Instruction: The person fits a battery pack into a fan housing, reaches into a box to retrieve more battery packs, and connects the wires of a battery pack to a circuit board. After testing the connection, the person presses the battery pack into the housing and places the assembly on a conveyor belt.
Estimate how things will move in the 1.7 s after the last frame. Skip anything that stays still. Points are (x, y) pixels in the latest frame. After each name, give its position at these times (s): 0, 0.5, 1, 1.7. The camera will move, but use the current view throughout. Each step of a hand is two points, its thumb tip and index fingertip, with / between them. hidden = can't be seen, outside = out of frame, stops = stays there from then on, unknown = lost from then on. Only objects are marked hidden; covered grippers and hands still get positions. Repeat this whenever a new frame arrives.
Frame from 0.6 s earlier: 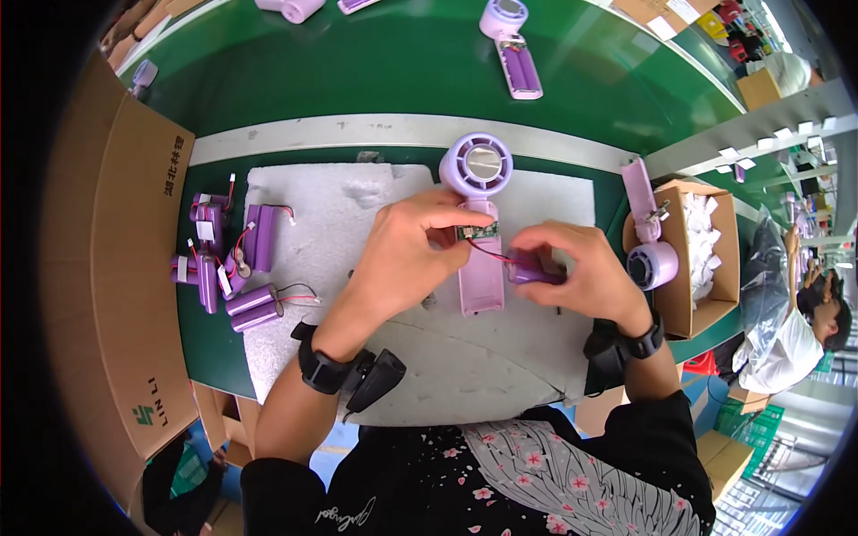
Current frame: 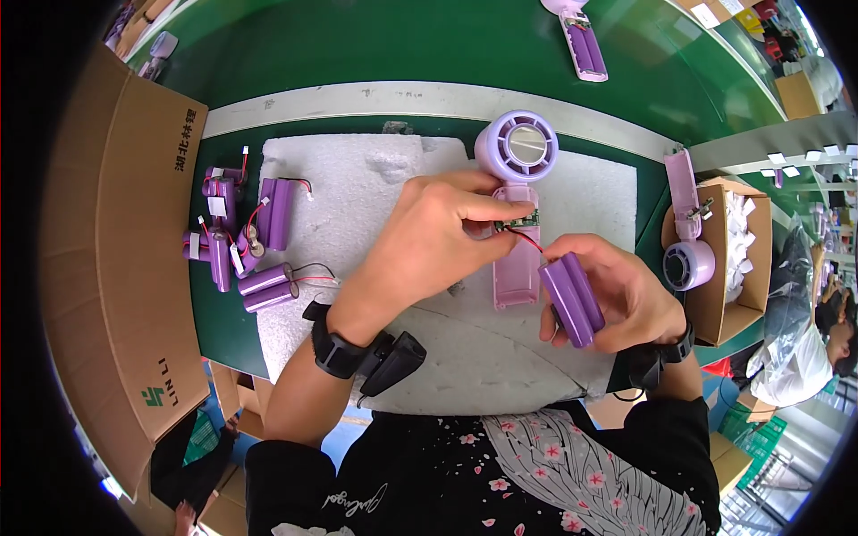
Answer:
purple two-cell battery pack: (571, 299) (526, 292) (527, 272) (539, 268)
left hand: (496, 235)/(524, 203) (504, 232)/(533, 206) (512, 229)/(537, 203) (510, 227)/(538, 203)
right hand: (591, 364)/(538, 255) (536, 326)/(521, 260) (535, 314)/(536, 255) (540, 307)/(552, 275)

